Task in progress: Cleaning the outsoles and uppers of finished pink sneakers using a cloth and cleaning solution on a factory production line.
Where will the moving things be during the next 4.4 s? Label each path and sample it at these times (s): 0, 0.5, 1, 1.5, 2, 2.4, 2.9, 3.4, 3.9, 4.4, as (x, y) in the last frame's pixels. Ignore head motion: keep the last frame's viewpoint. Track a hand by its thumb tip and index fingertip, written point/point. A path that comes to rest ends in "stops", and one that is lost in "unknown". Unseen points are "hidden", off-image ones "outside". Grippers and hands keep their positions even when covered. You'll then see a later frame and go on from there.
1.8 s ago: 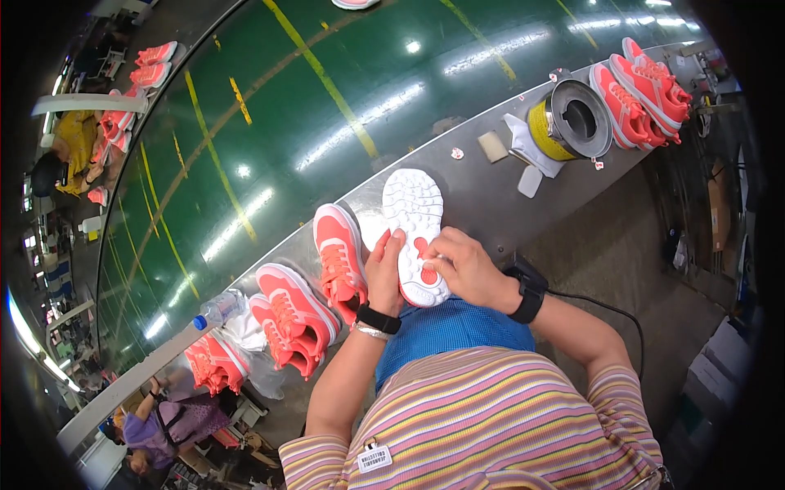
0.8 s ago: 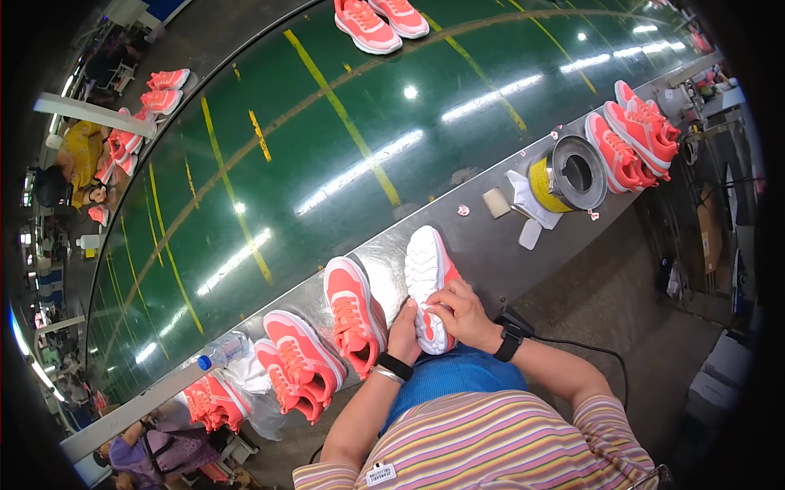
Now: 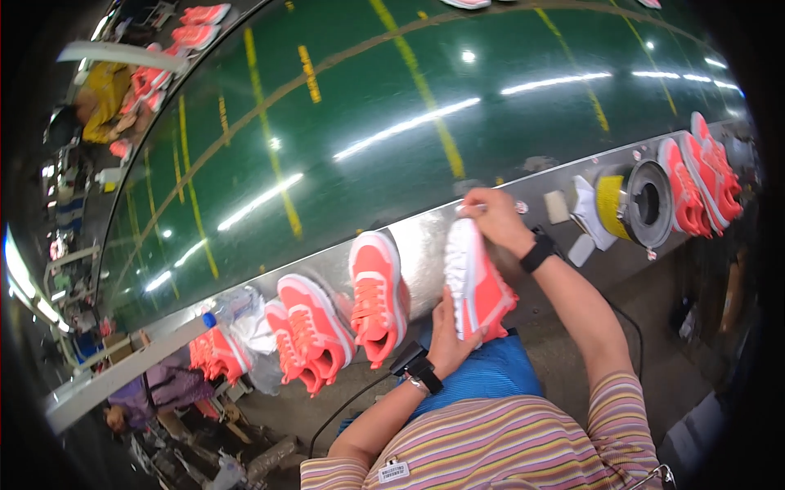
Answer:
pink sneaker with white sole: (378, 295) (346, 291) (380, 318) (397, 332) (399, 332) (397, 333) (399, 332) (399, 331) (393, 334) (384, 327)
small white cloth wad: (462, 209) (486, 245) (425, 322) (398, 329) (374, 294) (362, 277) (375, 290) (375, 268) (381, 280) (388, 293)
left hand: (484, 331)/(441, 288) (367, 316)/(319, 296) (355, 337)/(377, 305) (383, 338)/(392, 311) (402, 339)/(395, 310) (405, 338)/(384, 303) (405, 339)/(386, 307) (402, 340)/(387, 306) (390, 337)/(389, 307) (378, 327)/(384, 301)
right hand: (468, 207)/(468, 203) (485, 247)/(484, 242) (424, 323)/(422, 315) (402, 332)/(402, 326) (383, 297)/(379, 293) (366, 277)/(364, 273) (377, 281)/(374, 279) (381, 271)/(378, 269) (385, 307)/(381, 304) (396, 294)/(392, 290)

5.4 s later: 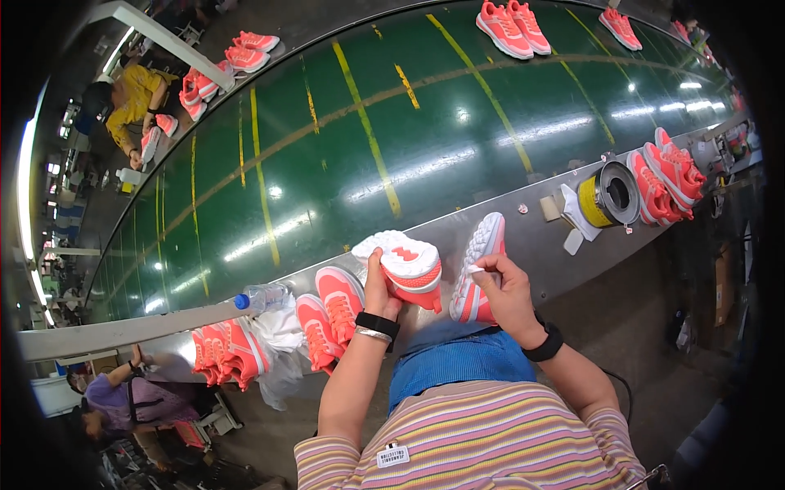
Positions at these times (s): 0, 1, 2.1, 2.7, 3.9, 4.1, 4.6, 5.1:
pink sneaker with white sole: (480, 263) (480, 263) (489, 284) (483, 287) (485, 286) (482, 288) (474, 266) (504, 259)
pink sneaker with white sole: (402, 267) (448, 253) (426, 284) stops
small white cloth wad: (475, 269) (522, 277) (535, 261) (502, 248) (505, 258) (504, 264) (542, 307) (513, 352)
left hand: (377, 248)/(396, 246) (442, 289)/(428, 245) (497, 290)/(477, 252) (488, 293)/(472, 260) (494, 292)/(480, 258) (489, 292)/(479, 259) (464, 260)/(444, 230) (447, 238)/(429, 210)
right hand: (471, 275)/(470, 270) (523, 273)/(521, 272) (536, 261)/(535, 258) (503, 250)/(505, 249) (510, 261)/(510, 256) (510, 267)/(509, 263) (548, 303)/(548, 294) (519, 347)/(520, 345)

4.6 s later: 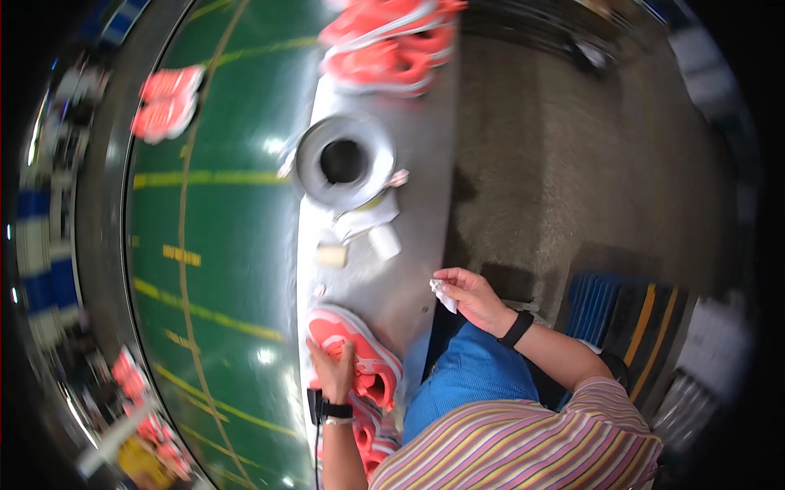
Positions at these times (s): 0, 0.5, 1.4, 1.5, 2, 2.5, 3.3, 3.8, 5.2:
pink sneaker with white sole: (356, 354) (355, 346) (355, 346) (355, 346) (355, 346) (355, 346) (355, 346) (355, 346) (402, 342)
small white cloth wad: (443, 294) (490, 287) hidden hidden hidden hidden hidden hidden hidden
larger white cloth: hidden hidden (349, 477) (349, 477) outside outside (365, 479) (523, 222) (365, 114)
left hand: (352, 345)/(318, 338) (314, 381)/(286, 372) (385, 482)/(379, 483) (361, 470)/(356, 470) outside outside (341, 470)/(348, 454) (418, 372)/(409, 365) (389, 377)/(390, 360)
right hand: (444, 286)/(435, 276) (490, 278)/(488, 275) (349, 433)/(348, 431) (339, 483)/(335, 481) (351, 478)/(349, 475) (367, 488)/(364, 484) (385, 475)/(356, 465) (522, 241)/(521, 236) (364, 124)/(355, 119)

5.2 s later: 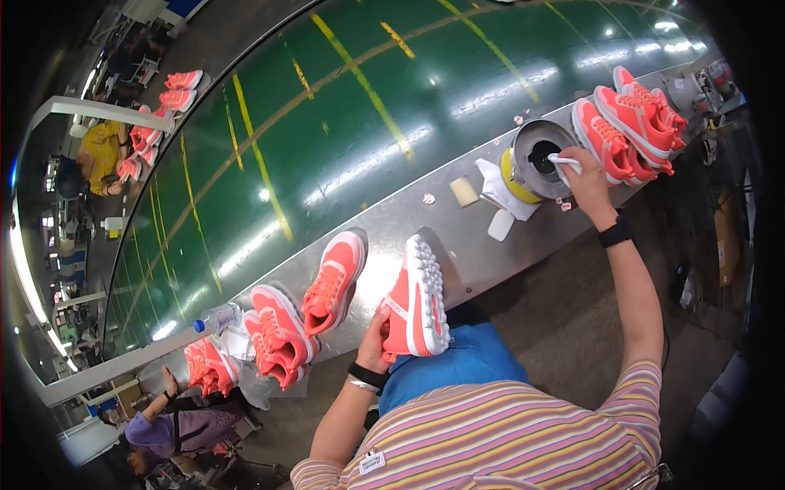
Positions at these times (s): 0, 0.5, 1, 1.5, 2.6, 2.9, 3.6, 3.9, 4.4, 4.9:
pink sneaker with white sole: (416, 300) (413, 315) (407, 317) (408, 316) (385, 287) (386, 277) (397, 285) (390, 271) (391, 266) (387, 252)
larger white cloth: (564, 165) (413, 298) (417, 299) (428, 279) (415, 304) (431, 313) (409, 280) (392, 248) (425, 302) (424, 204)
left hand: (383, 310)/(392, 302) (382, 324)/(400, 319) (397, 341)/(391, 314) (395, 341)/(394, 315) (365, 298)/(379, 286) (359, 282)/(373, 271) (414, 311)/(369, 292) (410, 306)/(363, 282) (408, 302)/(367, 278) (408, 309)/(388, 272)
right hand: (557, 168)/(556, 160) (409, 306)/(405, 297) (415, 292)/(414, 286) (429, 287)/(421, 283) (406, 306)/(400, 301) (426, 318)/(419, 309) (405, 285)/(399, 276) (388, 253)/(383, 245) (429, 298)/(418, 292) (422, 193)/(420, 184)

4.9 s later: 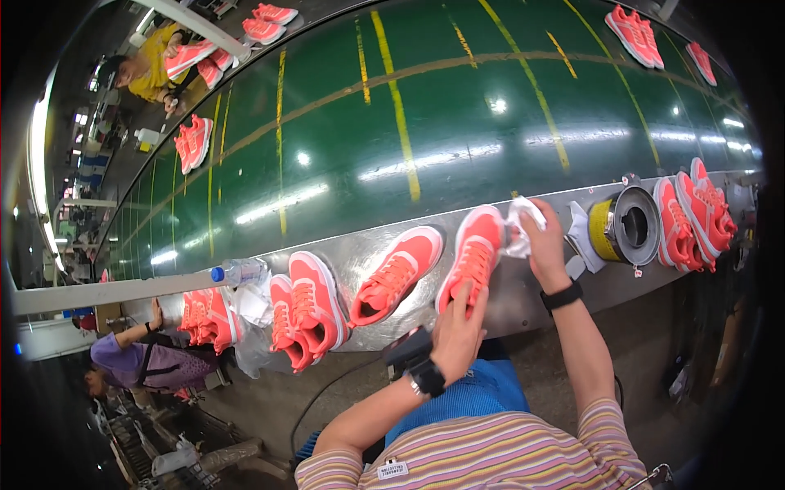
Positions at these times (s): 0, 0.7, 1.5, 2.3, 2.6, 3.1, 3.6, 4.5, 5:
pink sneaker with white sole: (472, 260) (491, 267) stops
pink sneaker with white sole: (396, 276) (392, 318) (386, 321) (376, 269) (357, 263) (347, 250) (339, 251) (345, 309) (345, 311)
larger white cloth: (521, 225) (407, 325) (405, 291) (394, 326) (382, 333) (396, 328) (382, 324) (366, 247) (415, 296)
left hand: (470, 325)/(471, 282) (375, 327)/(386, 316) (356, 324)/(384, 312) (343, 285)/(371, 270) (334, 281)/(357, 263) (331, 285)/(342, 256) (315, 283)/(338, 258) (358, 330)/(377, 312) (356, 327)/(375, 318)
right hand: (522, 213)/(522, 204) (402, 327)/(400, 318) (396, 290)/(401, 287) (391, 316)/(393, 304) (385, 331)/(388, 322) (395, 311)/(401, 307) (370, 321)/(372, 316) (358, 245)/(358, 237) (412, 290)/(409, 277)

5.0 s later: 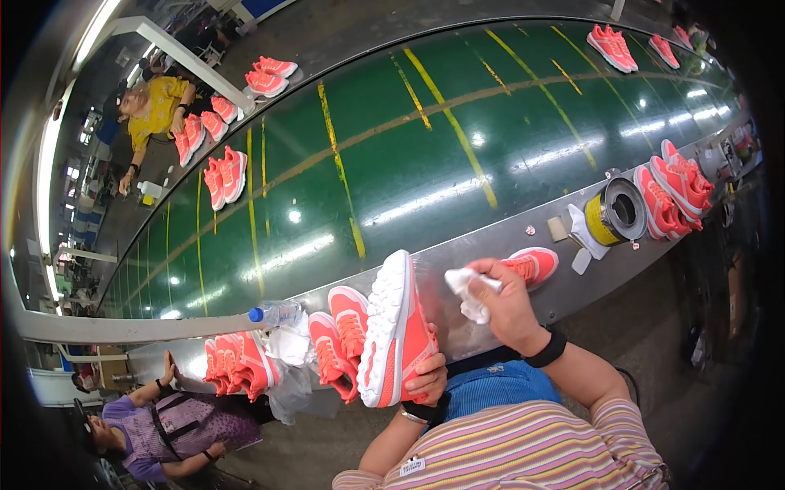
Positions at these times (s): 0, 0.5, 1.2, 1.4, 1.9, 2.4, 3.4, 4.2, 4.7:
pink sneaker with white sole: (396, 330) (415, 317) (424, 329) (424, 326) (421, 316) (428, 257) (425, 272) (426, 279) (433, 295)
larger white cloth: (470, 292) (494, 291) (489, 301) (494, 303) (522, 303) (516, 228) (470, 236) (481, 220) (492, 246)
left hand: (409, 342)/(429, 328) (409, 363)/(383, 330) (413, 365)/(395, 347) (410, 358)/(398, 341) (405, 346)/(402, 325) (409, 286)/(414, 257) (449, 274)/(444, 252) (447, 282)/(444, 258) (462, 305)/(435, 274)
right hand: (467, 287)/(461, 278) (489, 282)/(485, 273) (481, 291)/(478, 287) (487, 291)/(482, 286) (530, 306)/(523, 298) (518, 228)/(515, 225) (466, 239)/(461, 238) (482, 222)/(478, 221) (488, 239)/(487, 239)

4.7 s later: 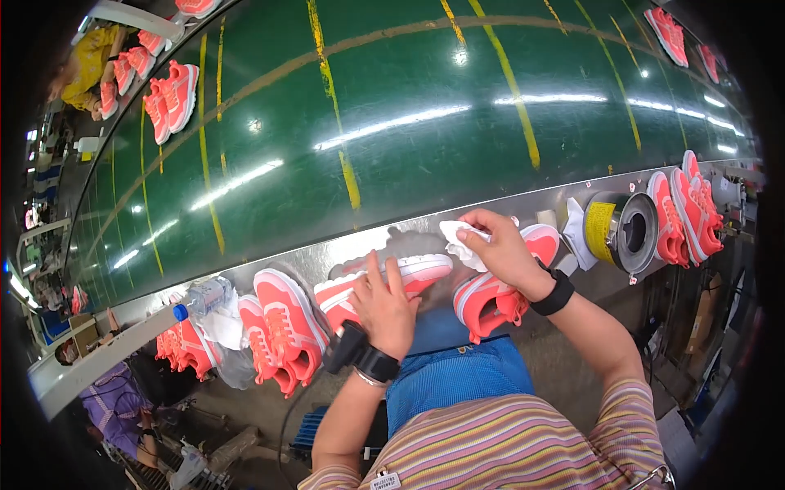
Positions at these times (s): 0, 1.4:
pink sneaker with white sole: (381, 287) (396, 301)
larger white cloth: (464, 243) (387, 245)
left hand: (416, 299)/(386, 261) (402, 310)/(366, 268)
right hand: (460, 234)/(458, 230) (383, 248)/(384, 242)

